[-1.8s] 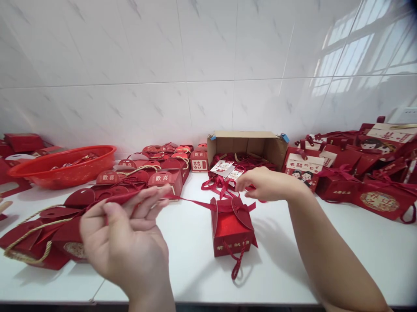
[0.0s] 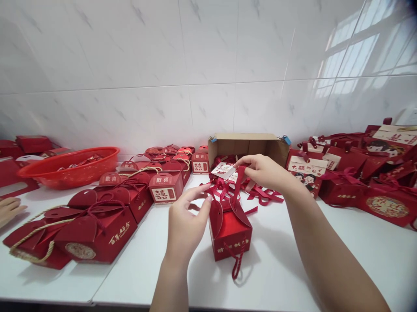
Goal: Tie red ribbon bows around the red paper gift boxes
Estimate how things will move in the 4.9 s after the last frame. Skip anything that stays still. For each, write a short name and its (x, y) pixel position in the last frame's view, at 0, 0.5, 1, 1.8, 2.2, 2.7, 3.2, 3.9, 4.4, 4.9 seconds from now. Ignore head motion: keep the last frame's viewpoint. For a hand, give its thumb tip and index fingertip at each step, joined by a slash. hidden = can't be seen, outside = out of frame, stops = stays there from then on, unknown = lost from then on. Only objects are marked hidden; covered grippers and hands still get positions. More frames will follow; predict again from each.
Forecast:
red paper gift box with rope handle: (231, 232) (231, 231) (224, 230) (214, 236) (213, 235) (218, 231) (214, 239) (214, 246) (215, 249) (217, 251)
red satin ribbon: (231, 198) (235, 192) (235, 187) (230, 195) (231, 194) (233, 194) (230, 199) (223, 163) (220, 171) (211, 180)
left hand: (212, 196)/(211, 187) (215, 179)/(210, 171) (210, 156)/(208, 161) (193, 159)/(191, 141) (201, 166)/(204, 150) (200, 166)/(189, 138) (184, 160)/(178, 140) (212, 173)/(190, 137) (214, 174)/(199, 151) (201, 167)/(200, 155)
right hand: (245, 173)/(235, 170) (241, 164)/(235, 157) (236, 154)/(236, 134) (247, 147)/(247, 149) (250, 145)/(251, 142) (255, 141)/(253, 139) (260, 140)/(256, 137) (234, 156)/(221, 157) (224, 170)/(210, 171) (226, 174)/(209, 179)

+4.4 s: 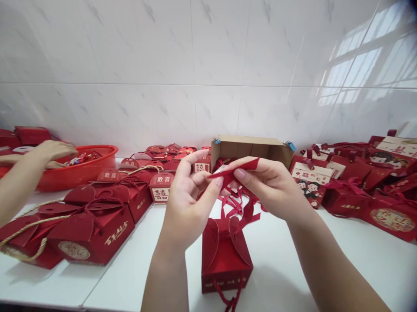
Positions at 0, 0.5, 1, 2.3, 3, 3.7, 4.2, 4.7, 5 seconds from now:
red paper gift box with rope handle: (226, 258) (226, 260) (227, 259) (228, 273) (228, 275) (228, 277) (234, 303) (229, 284) (230, 275)
red satin ribbon: (231, 173) (219, 183) (225, 231) (226, 242) (229, 241) (229, 247) (240, 240) (232, 239) (227, 231)
left hand: (224, 176)/(209, 152) (210, 169)/(208, 156) (150, 232)/(163, 220) (225, 253)/(210, 225) (225, 240)/(213, 244) (216, 237)/(200, 244) (237, 244)/(239, 231) (229, 236)/(226, 225) (211, 237)/(201, 244)
right hand: (236, 173)/(221, 173) (235, 177)/(217, 181) (302, 225)/(305, 235) (237, 235)/(237, 221) (242, 240)/(255, 241) (253, 248)/(270, 254) (259, 259)/(244, 234) (232, 235)/(228, 243) (233, 228)/(228, 233)

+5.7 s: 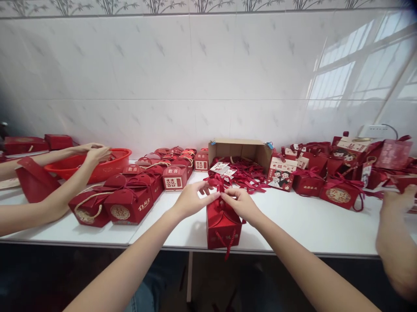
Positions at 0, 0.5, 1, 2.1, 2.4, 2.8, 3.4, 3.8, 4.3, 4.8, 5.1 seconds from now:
red paper gift box with rope handle: (223, 225) (223, 229) (224, 228) (220, 233) (219, 234) (218, 235) (216, 230) stops
red satin ribbon: (220, 191) (219, 200) (222, 204) (223, 210) (221, 212) (222, 213) (220, 213) (222, 215) (222, 215) (223, 211) (224, 209)
left hand: (216, 192)/(213, 189) (219, 205)/(220, 199) (220, 203)/(220, 204) (216, 210)/(219, 210) (213, 210)/(217, 211) (213, 211)/(219, 211) (205, 205)/(211, 203) (215, 213)/(212, 212) (217, 207)/(213, 214) (220, 206)/(214, 209) (225, 202)/(217, 208)
right hand: (220, 194)/(222, 205) (222, 197)/(222, 197) (225, 207)/(221, 205) (229, 206)/(224, 201) (233, 213)/(226, 202) (226, 209)/(215, 207) (234, 213)/(216, 220) (234, 214)/(217, 220) (234, 214)/(218, 219) (228, 205)/(223, 202) (226, 202)/(226, 198)

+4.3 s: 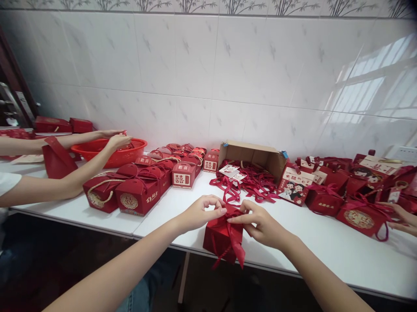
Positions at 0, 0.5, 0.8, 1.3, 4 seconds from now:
left hand: (228, 210)/(222, 217) (231, 210)/(224, 212) (236, 206)/(226, 211) (236, 213)/(216, 213) unknown
right hand: (243, 220)/(227, 222) (239, 210)/(234, 206) (238, 206)/(237, 202) (242, 203)/(246, 201) unknown

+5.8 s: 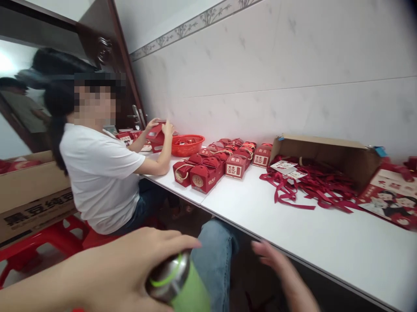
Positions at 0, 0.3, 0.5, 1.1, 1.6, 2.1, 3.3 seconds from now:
green thermos bottle: (188, 293) hidden hidden hidden (289, 284) (284, 273) (281, 267)
steel and green thermos lid: (168, 273) hidden hidden hidden (288, 274) (289, 249) (281, 239)

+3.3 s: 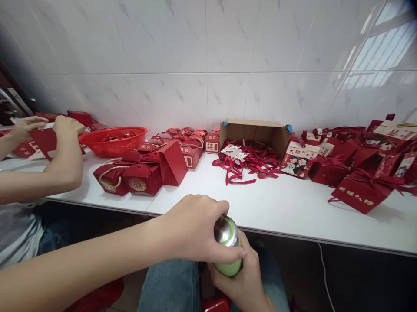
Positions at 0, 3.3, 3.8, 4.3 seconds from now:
green thermos bottle: (228, 258) hidden hidden (268, 247)
steel and green thermos lid: (224, 231) hidden hidden (184, 238)

